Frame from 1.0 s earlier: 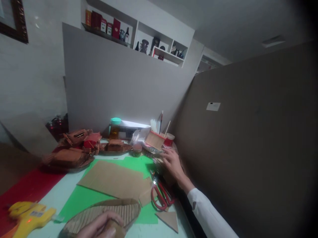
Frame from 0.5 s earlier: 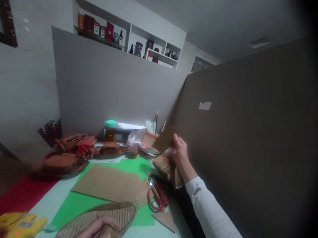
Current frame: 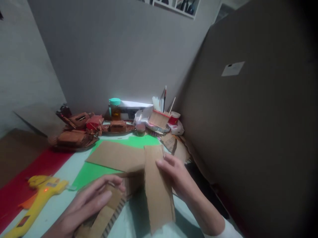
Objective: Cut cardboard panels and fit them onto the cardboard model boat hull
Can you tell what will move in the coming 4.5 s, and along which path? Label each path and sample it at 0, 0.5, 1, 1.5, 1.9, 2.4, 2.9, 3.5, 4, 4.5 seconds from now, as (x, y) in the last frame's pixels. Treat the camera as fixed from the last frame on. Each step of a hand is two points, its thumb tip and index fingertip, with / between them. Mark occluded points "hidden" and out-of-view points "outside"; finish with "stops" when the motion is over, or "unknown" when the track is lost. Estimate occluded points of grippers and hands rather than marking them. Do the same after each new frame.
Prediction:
cardboard model boat hull: (109, 204) (108, 190) (106, 187) (119, 179) (121, 175) (116, 176) (116, 176) (116, 176) (116, 176) hidden
rectangular corrugated cardboard strip: (158, 188) (162, 185) (158, 187) (156, 195) (149, 192) (145, 197) (139, 203) (138, 201) (136, 199) (115, 185)
left hand: (111, 183)/(119, 179) (109, 191)/(105, 167) (104, 181)/(101, 161) (125, 175)/(118, 157) (124, 176)/(123, 157) (112, 182)/(111, 171) (137, 184)/(136, 188) (136, 187)/(137, 185) (137, 188)/(138, 180) (121, 170)/(119, 169)
right hand: (156, 158)/(153, 158) (167, 187)/(164, 180) (168, 189)/(160, 177) (156, 167)/(160, 173) (150, 180)/(151, 173) (147, 182)/(150, 181) (143, 197)/(136, 192) (143, 194)/(134, 192) (148, 182)/(152, 200) (161, 170)/(163, 165)

